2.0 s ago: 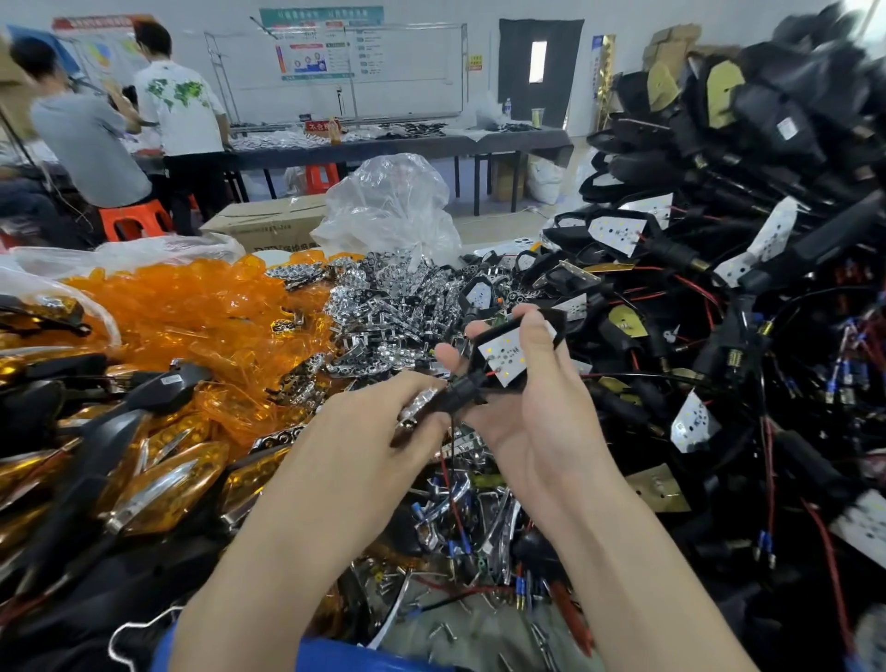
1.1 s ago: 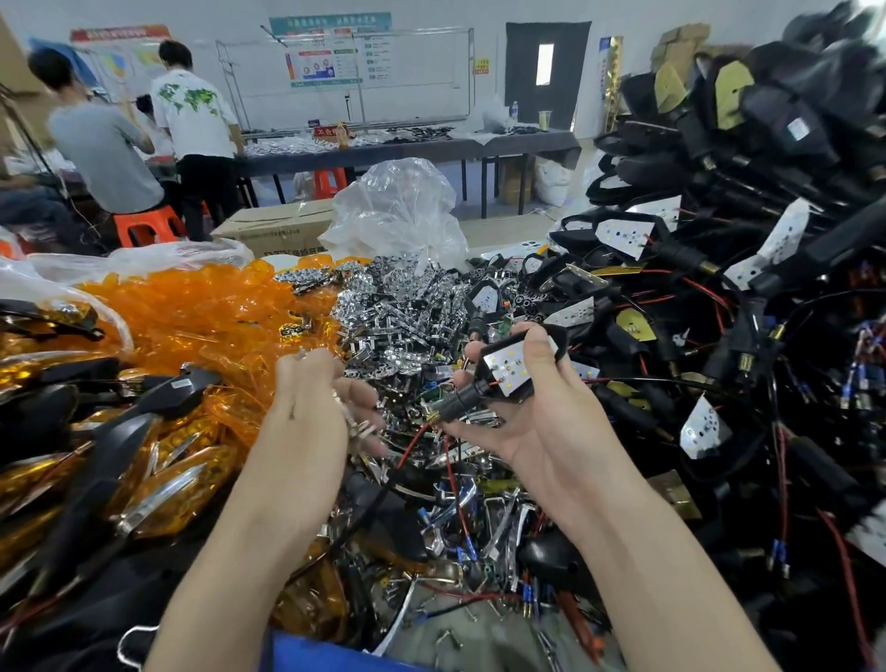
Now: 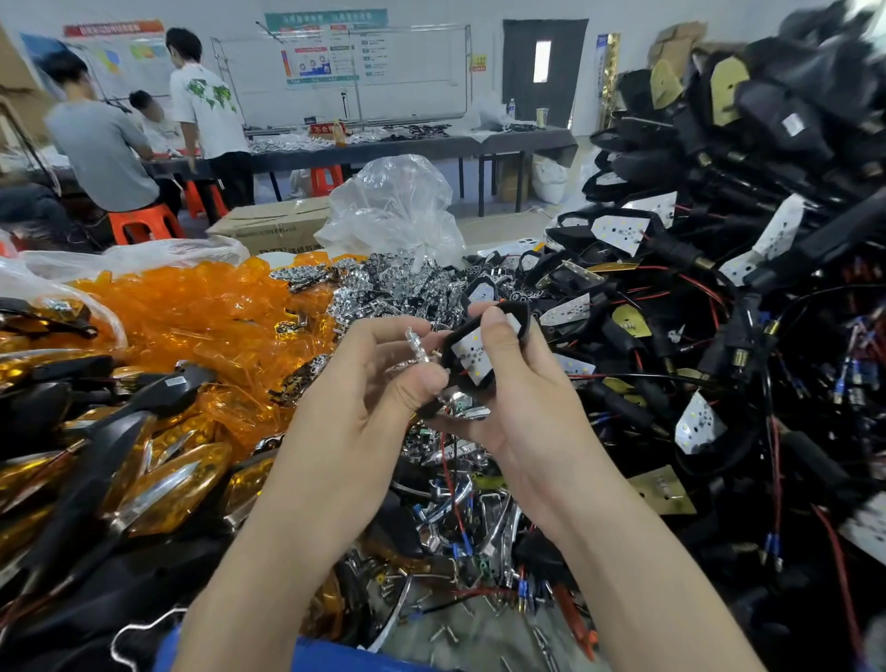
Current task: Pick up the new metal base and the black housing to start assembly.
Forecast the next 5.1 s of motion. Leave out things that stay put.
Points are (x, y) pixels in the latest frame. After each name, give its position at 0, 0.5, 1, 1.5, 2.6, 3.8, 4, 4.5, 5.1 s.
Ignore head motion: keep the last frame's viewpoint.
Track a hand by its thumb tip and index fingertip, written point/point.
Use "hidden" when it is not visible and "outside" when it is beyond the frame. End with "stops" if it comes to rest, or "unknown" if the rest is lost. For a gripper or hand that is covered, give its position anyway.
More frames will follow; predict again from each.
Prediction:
black lamp housing with white LED board and wires: (479, 349) (485, 340) (485, 336) (484, 335) (481, 332) (496, 334) (494, 346) (482, 392) (481, 395)
chrome multi-hole reflector base: (417, 349) (443, 343) (453, 340) (446, 340) (437, 336) (451, 332) (465, 332) (471, 353) (473, 355)
left hand: (443, 357)/(440, 326) (467, 363)/(461, 322) (479, 378)/(498, 307) (475, 380)/(475, 292) (468, 373)/(468, 298) (477, 371)/(476, 305) (466, 370)/(465, 295) (445, 365)/(466, 321) (442, 357)/(466, 330)
right hand: (485, 311)/(458, 314) (455, 325)/(442, 332) (456, 325)/(437, 326) (454, 322)/(435, 315) (454, 316)/(436, 301) (463, 315)/(445, 296) (465, 325)/(440, 322) (468, 332)/(423, 348) (478, 320)/(423, 343)

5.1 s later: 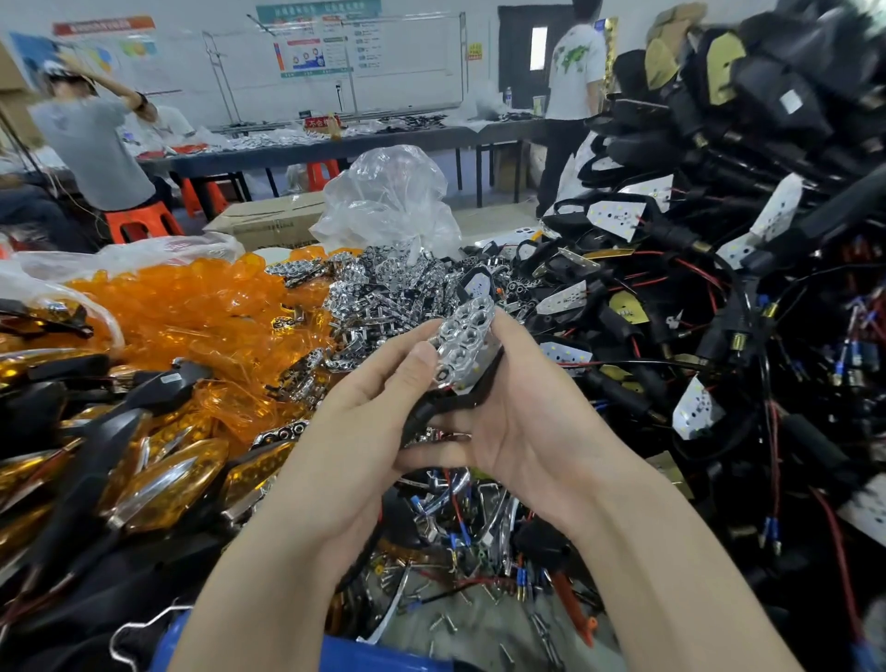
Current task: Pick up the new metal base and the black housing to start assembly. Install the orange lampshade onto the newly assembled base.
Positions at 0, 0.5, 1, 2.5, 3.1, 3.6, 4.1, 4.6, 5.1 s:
black lamp housing with white LED board and wires: (473, 385) (474, 384) (463, 395) (475, 360) (482, 357) (498, 349) (550, 338) (543, 338) (542, 335)
chrome multi-hole reflector base: (464, 345) (465, 348) (456, 359) (482, 331) (485, 331) (508, 325) (575, 312) (562, 314) (563, 311)
left hand: (432, 347)/(456, 319) (429, 350)/(453, 323) (435, 353)/(453, 320) (435, 347)/(467, 369) (436, 354)/(473, 349) (461, 355)/(497, 367) (484, 410)/(484, 447) (470, 404)/(479, 427) (458, 412)/(478, 423)
right hand: (469, 309)/(414, 334) (474, 307)/(421, 340) (463, 313)/(427, 338) (449, 327)/(450, 299) (445, 330)/(450, 295) (465, 323)/(472, 289) (542, 298)/(563, 259) (519, 302)/(539, 263) (523, 299)/(533, 264)

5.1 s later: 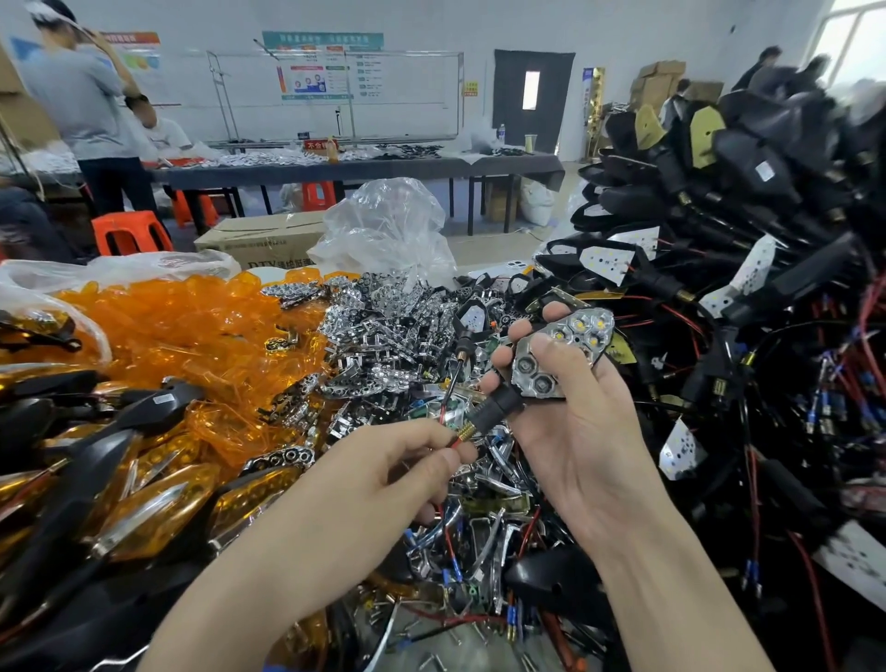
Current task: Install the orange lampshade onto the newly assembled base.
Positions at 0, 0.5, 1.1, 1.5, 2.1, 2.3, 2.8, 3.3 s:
black lamp housing with white LED board and wires: (540, 377) (538, 376) (530, 380) (495, 409) (499, 405) (505, 407) (511, 414) (566, 382)
chrome multi-hole reflector base: (561, 355) (560, 351) (549, 355) (498, 376) (500, 379) (506, 385) (516, 384) (584, 360)
left hand: (456, 447)/(475, 459) (452, 444)/(481, 458) (451, 429)/(480, 415) (490, 401)/(519, 411) (490, 402)/(511, 397) (500, 407)/(515, 414) (505, 394)/(514, 381) (500, 480)/(514, 506)
right hand: (523, 342)/(533, 309) (523, 337)/(540, 308) (521, 342)/(520, 313) (455, 384)/(454, 356) (464, 370)/(461, 344) (500, 337)/(473, 341) (506, 331)/(493, 342) (592, 307)/(573, 311)

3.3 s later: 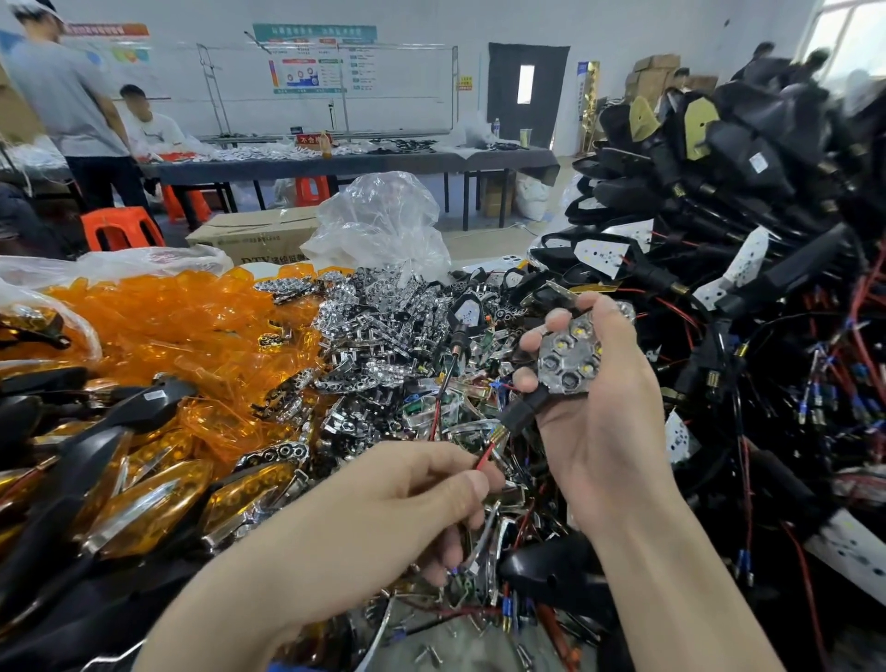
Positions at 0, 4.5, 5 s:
black lamp housing with white LED board and wires: (561, 374) (497, 408) (486, 410)
chrome multi-hole reflector base: (579, 352) (494, 382) (483, 387)
right hand: (587, 298)/(567, 303) (473, 338)/(459, 351) (454, 334)/(441, 361)

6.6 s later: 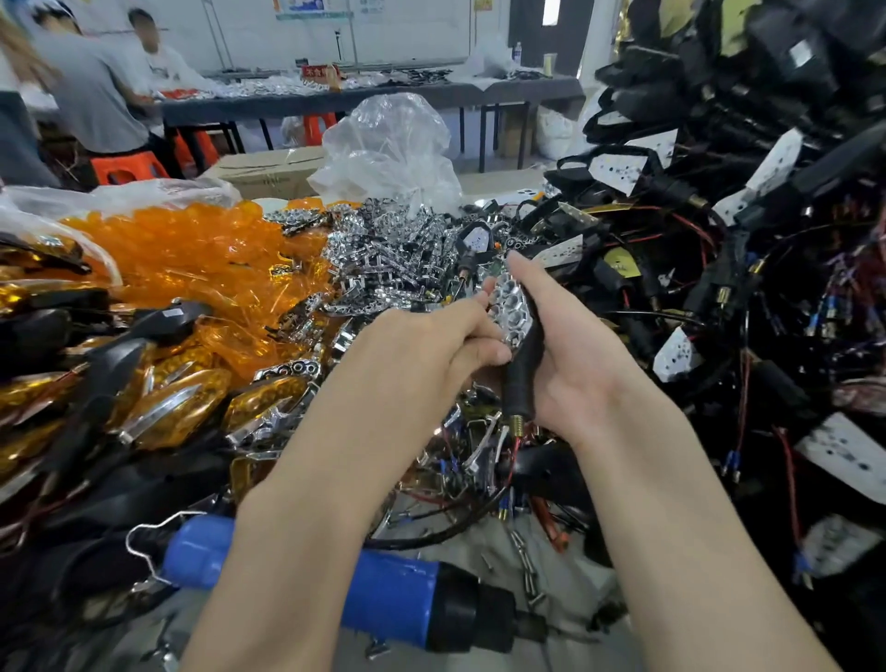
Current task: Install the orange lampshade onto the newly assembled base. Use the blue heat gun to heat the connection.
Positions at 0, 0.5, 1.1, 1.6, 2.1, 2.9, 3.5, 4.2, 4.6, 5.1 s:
black lamp housing with white LED board and wires: (522, 346) (528, 360) (594, 322) (630, 431) (628, 435) (578, 467) (566, 478) (571, 479) (577, 485) (551, 502)
chrome multi-hole reflector base: (507, 308) (513, 328) (605, 286) (655, 393) (637, 405) (576, 449) (566, 462) (575, 464) (583, 465) (554, 483)
blue electric screwdriver (heat gun): (363, 585) (363, 585) (363, 585) (338, 561) (182, 550) (208, 482) (187, 488) (210, 499) (250, 512) (158, 510)
left hand: (505, 345)/(495, 348) (504, 364)/(505, 362) (317, 473)/(370, 510) (369, 519)/(371, 589) (135, 523)/(221, 491) (303, 421)/(277, 423) (306, 431)/(274, 422) (318, 430)/(289, 431) (325, 435)/(317, 437) (317, 433)/(271, 434)
right hand: (501, 253)/(475, 286) (500, 282)/(488, 311) (644, 225)/(604, 235) (744, 345)/(672, 341) (695, 351)/(656, 351) (548, 385)/(564, 390) (533, 396)/(557, 415) (547, 398)/(577, 424) (562, 409)/(605, 407) (520, 420)/(549, 435)

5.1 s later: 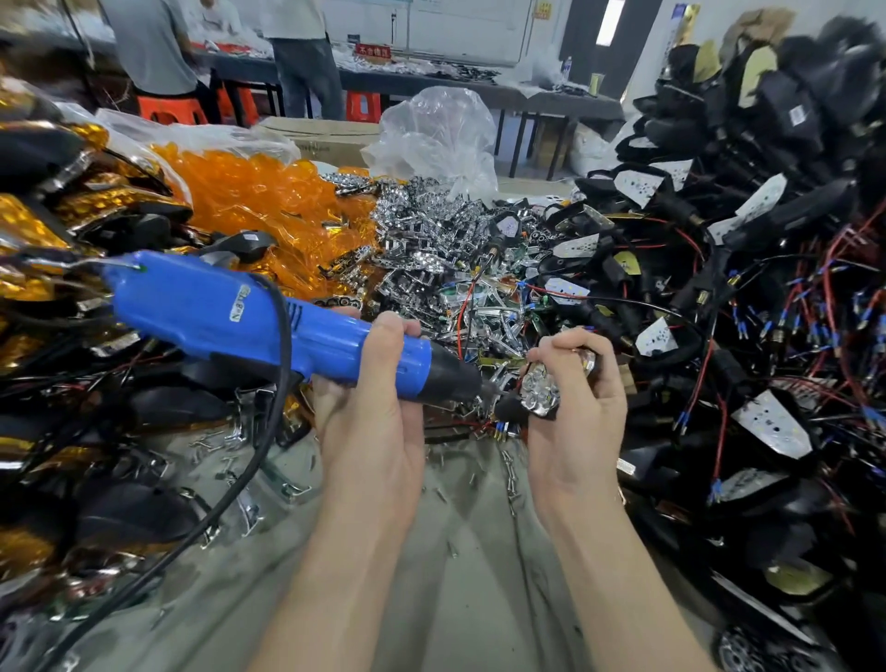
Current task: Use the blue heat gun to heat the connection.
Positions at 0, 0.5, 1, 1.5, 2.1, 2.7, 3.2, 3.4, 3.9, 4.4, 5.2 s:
black lamp housing with white LED board and wires: (544, 396) (553, 399) (565, 407) (567, 401) (564, 403) (553, 403) (543, 387) (543, 385) (554, 383) (552, 388) (545, 389)
chrome multi-hole reflector base: (548, 384) (557, 388) (571, 391) (572, 387) (575, 386) (554, 383) (455, 302) (437, 336) (509, 409) (517, 415) (520, 413)
blue electric screwdriver (heat gun): (298, 334) (306, 358) (343, 388) (340, 386) (319, 353) (323, 363) stops
left hand: (392, 319)/(361, 313) (384, 327)/(365, 332) (388, 345)/(380, 348) (379, 341)/(382, 348) (335, 307)/(351, 311) (568, 382)/(573, 330) (421, 302)/(439, 317) (411, 333)/(412, 341) (524, 409)/(539, 372) (542, 413)/(541, 375) (538, 411)/(543, 367)
right hand: (531, 341)/(552, 347) (545, 356)/(572, 357) (575, 354)/(604, 356) (588, 346)/(596, 343) (614, 351)/(594, 369) (609, 340)/(557, 356) (554, 354)/(553, 344) (546, 355)/(549, 344) (549, 350)/(562, 341) (557, 341)/(548, 347) (554, 337)/(539, 342)

